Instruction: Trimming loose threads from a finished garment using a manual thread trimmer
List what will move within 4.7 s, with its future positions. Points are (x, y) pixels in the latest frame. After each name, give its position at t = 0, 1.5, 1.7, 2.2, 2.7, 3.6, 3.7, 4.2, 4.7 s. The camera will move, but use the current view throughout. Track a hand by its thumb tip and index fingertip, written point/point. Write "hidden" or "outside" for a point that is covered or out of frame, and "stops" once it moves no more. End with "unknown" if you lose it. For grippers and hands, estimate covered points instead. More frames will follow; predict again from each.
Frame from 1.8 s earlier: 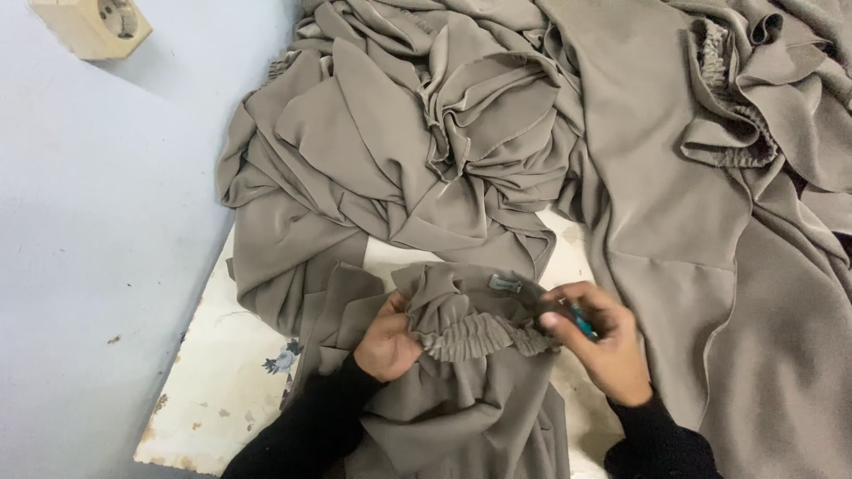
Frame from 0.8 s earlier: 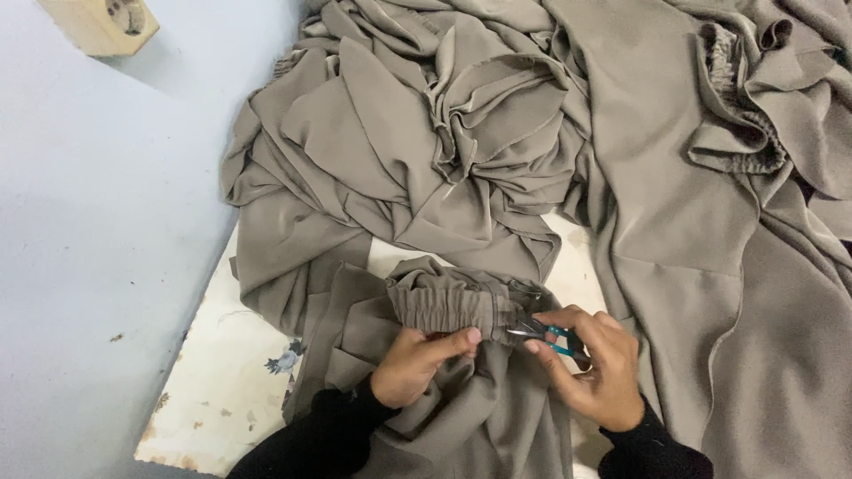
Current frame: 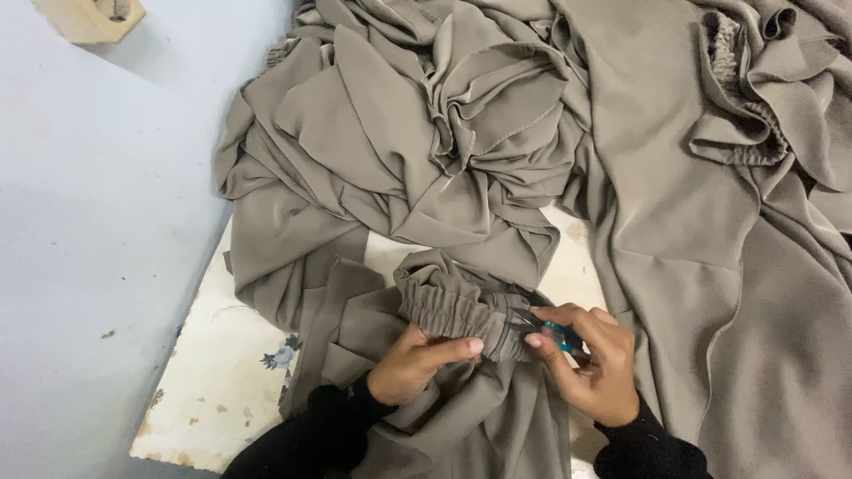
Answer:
teal-handled thread snips: (552, 335) (546, 365) (541, 363) (559, 344) (581, 325) (481, 344) (480, 345) (497, 356) (509, 338)
left hand: (480, 343)/(481, 351) (498, 366)/(489, 324) (496, 362)/(490, 351) (495, 375)/(487, 326) (452, 308)/(448, 297) (458, 316)/(455, 292) (460, 315)/(461, 298) (454, 311)/(454, 294) (450, 303)/(452, 282)
right hand: (531, 337)/(535, 319) (523, 348)/(506, 342) (545, 350)/(516, 337) (573, 340)/(554, 314) (560, 314)/(560, 302) (502, 338)/(492, 330) (502, 339)/(492, 328) (489, 344)/(502, 317) (488, 345)/(508, 300)

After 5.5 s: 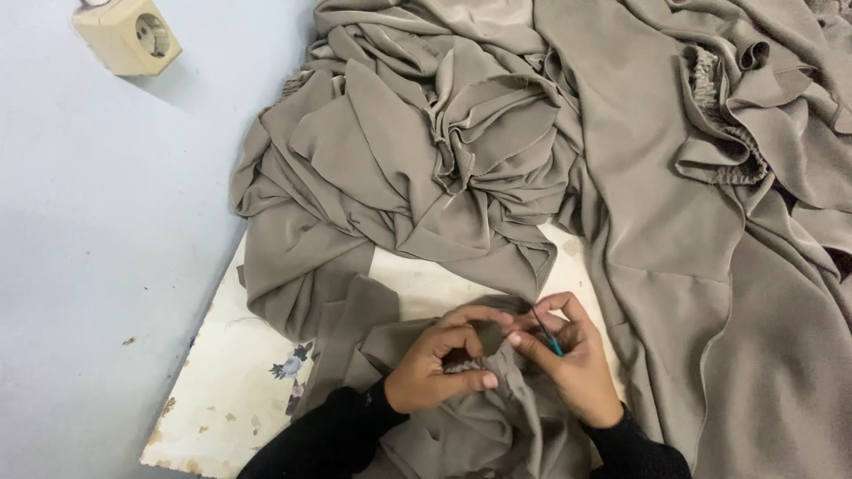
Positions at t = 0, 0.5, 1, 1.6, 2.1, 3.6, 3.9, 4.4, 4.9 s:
taupe garment with elastic waistband: (469, 402) (468, 399) (464, 400) (463, 382) (447, 369) (474, 379) (475, 379) (478, 384) (479, 389)
teal-handled thread snips: (550, 338) (536, 361) (546, 353) (546, 333) (435, 455) (529, 372) (527, 371) (565, 356) (542, 372)
left hand: (497, 376)/(467, 370) (497, 377)/(479, 369) (494, 376)/(483, 364) (449, 314)/(443, 323) (444, 326)/(460, 320) (483, 346)/(484, 324) (490, 351)/(490, 329) (489, 368)/(480, 303) (495, 376)/(487, 315)
right hand: (515, 335)/(536, 318) (519, 368)/(528, 354) (520, 366)/(527, 331) (529, 333)/(519, 312) (456, 418)/(434, 399) (504, 371)/(505, 368) (503, 371)/(503, 371) (545, 350)/(550, 361) (518, 366)/(519, 376)

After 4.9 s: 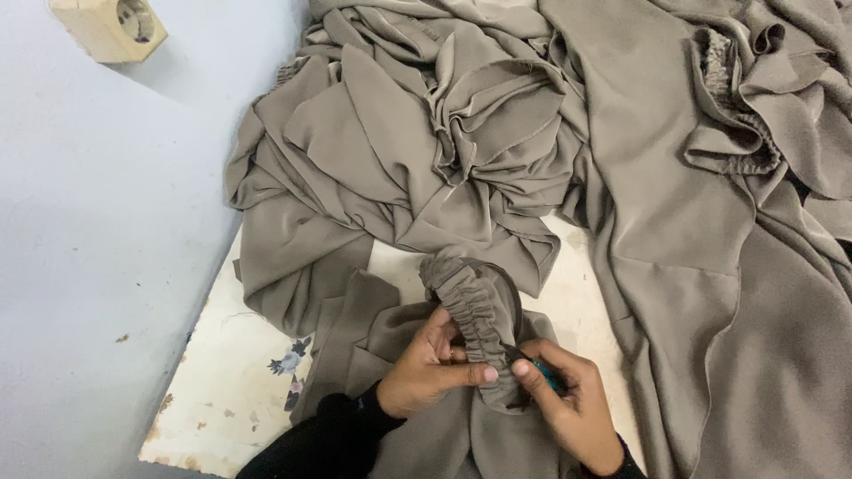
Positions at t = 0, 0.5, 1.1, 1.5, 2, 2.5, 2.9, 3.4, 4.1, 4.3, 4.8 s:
taupe garment with elastic waistband: (475, 386) (473, 388) (472, 388) (472, 386) (469, 394) (472, 394) (484, 408) (485, 401) (481, 394) (480, 391) (477, 387)
teal-handled thread snips: (541, 369) (541, 368) (570, 352) (564, 356) (616, 351) (622, 366) (622, 363) (585, 376) (582, 373) (580, 370) (577, 368)
left hand: (492, 372)/(485, 310) (489, 373)/(484, 307) (480, 374)/(482, 311) (456, 367)/(447, 294) (387, 367)/(401, 347) (422, 393)/(409, 392) (522, 370)/(482, 289) (530, 394)/(485, 290) (525, 393)/(485, 290) stops
right hand: (516, 363)/(517, 372) (518, 363)/(522, 370) (539, 350)/(543, 353) (542, 351)/(540, 356) (590, 329)/(588, 337) (595, 335)/(608, 358) (584, 346)/(605, 335) (570, 383)/(579, 358) (559, 385)/(568, 360) stops

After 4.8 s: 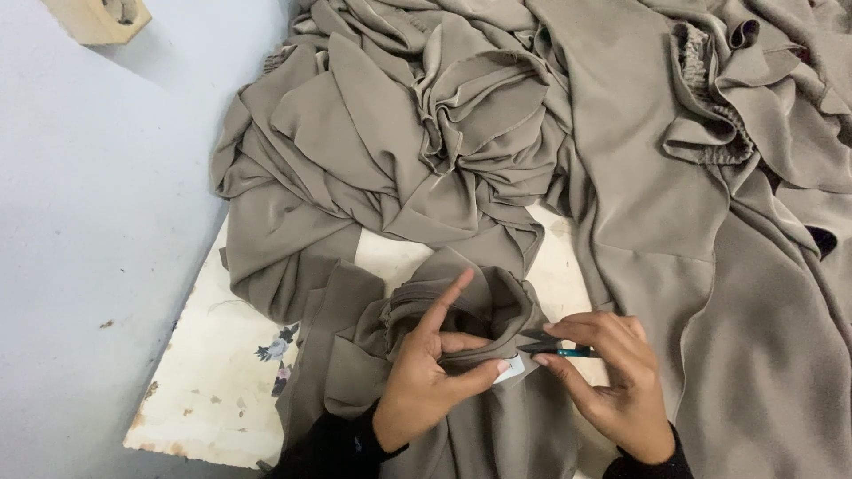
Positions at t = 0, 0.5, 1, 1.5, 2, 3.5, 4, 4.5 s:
taupe garment with elastic waistband: (462, 366) (460, 366) (460, 367) (465, 380) (459, 375) (441, 372) (442, 391) (432, 391)
teal-handled thread snips: (558, 347) (567, 350) (546, 353) (507, 380) (507, 383) (635, 344) (529, 368) (480, 371)
left hand: (507, 366)/(470, 268) (504, 364)/(466, 267) (503, 365)/(462, 267) (495, 353)/(456, 263) (473, 327)/(460, 269) (481, 450)/(499, 427) (426, 275)/(446, 275) (447, 310)/(449, 320)
right hand: (536, 359)/(547, 340) (550, 362)/(554, 339) (539, 360)/(539, 350) (524, 383)/(519, 367) (523, 387)/(517, 372) (591, 362)/(603, 322) (498, 363)/(502, 368) (479, 376)/(462, 352)

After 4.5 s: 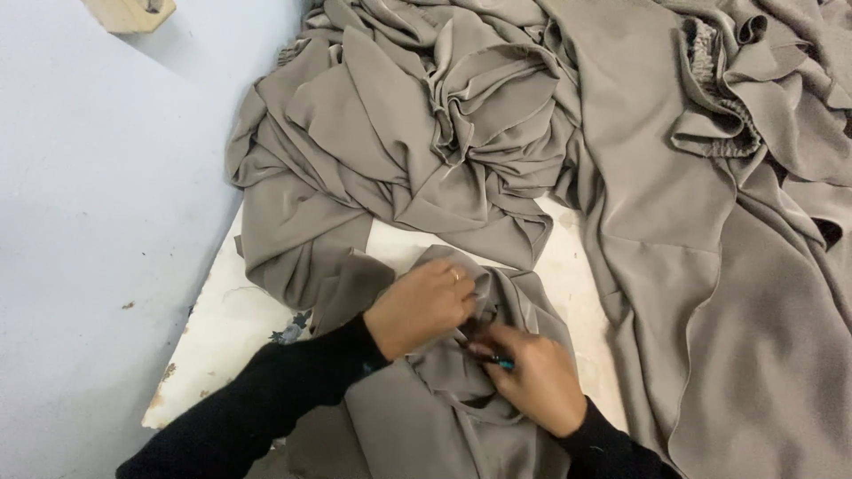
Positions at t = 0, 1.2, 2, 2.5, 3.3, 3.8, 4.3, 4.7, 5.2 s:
taupe garment with elastic waistband: (446, 375) (468, 340) (452, 342) (464, 336) (463, 337) (461, 341) (467, 338) stops
teal-handled thread snips: (493, 357) (603, 334) (490, 359) (541, 263) (519, 291) (486, 293) (594, 262) (531, 290) (531, 297)
left hand: (460, 297)/(462, 307) (373, 263)/(393, 253) (397, 261)/(408, 255) (408, 246)/(420, 263) (452, 282)/(467, 274) (455, 285)/(469, 286) (432, 279)/(450, 289) (420, 276)/(428, 291) (436, 299)/(442, 311)
right hand: (491, 362)/(475, 339) (592, 344)/(584, 307) (486, 350)/(476, 338) (509, 260)/(510, 248) (499, 297)/(508, 283) (500, 296)/(501, 283) (561, 260)/(556, 248) (510, 291)/(520, 282) (494, 315)/(497, 270)

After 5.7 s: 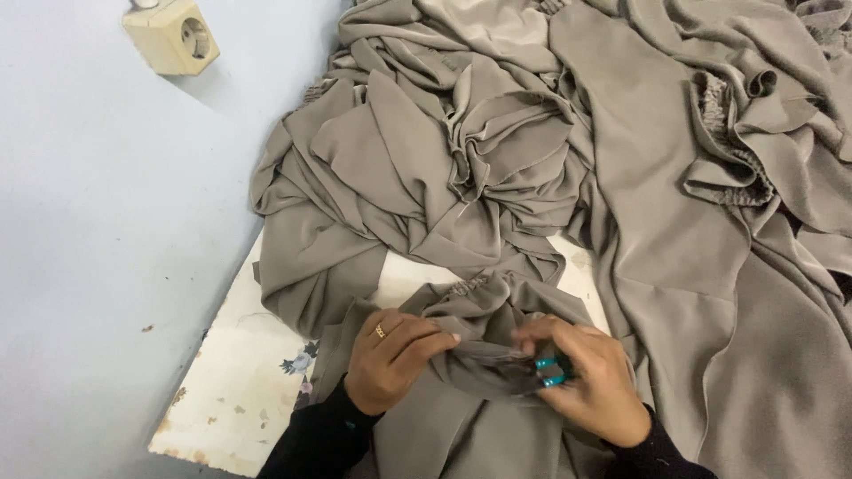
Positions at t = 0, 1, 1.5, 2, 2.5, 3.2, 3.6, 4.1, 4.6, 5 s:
teal-handled thread snips: (547, 371) (470, 365) (474, 364) (549, 373) (541, 371) (553, 388) (592, 364) (553, 379) (557, 378) (533, 424)
left hand: (453, 335)/(453, 338) (434, 347)/(436, 368) (424, 347)/(435, 368) (422, 339)/(428, 360) (419, 335)/(427, 357) (449, 345)/(465, 335) (472, 363)/(427, 379) (481, 382)/(452, 398) (480, 390)/(447, 399) (450, 382)/(467, 373)
right hand: (548, 376)/(524, 347) (472, 370)/(489, 359) (477, 365)/(489, 361) (537, 375)/(552, 365) (526, 378)/(528, 362) (531, 369)/(527, 373) (545, 370)/(556, 341) (532, 369)/(555, 364) (515, 388)/(543, 352) (529, 393)/(520, 379)

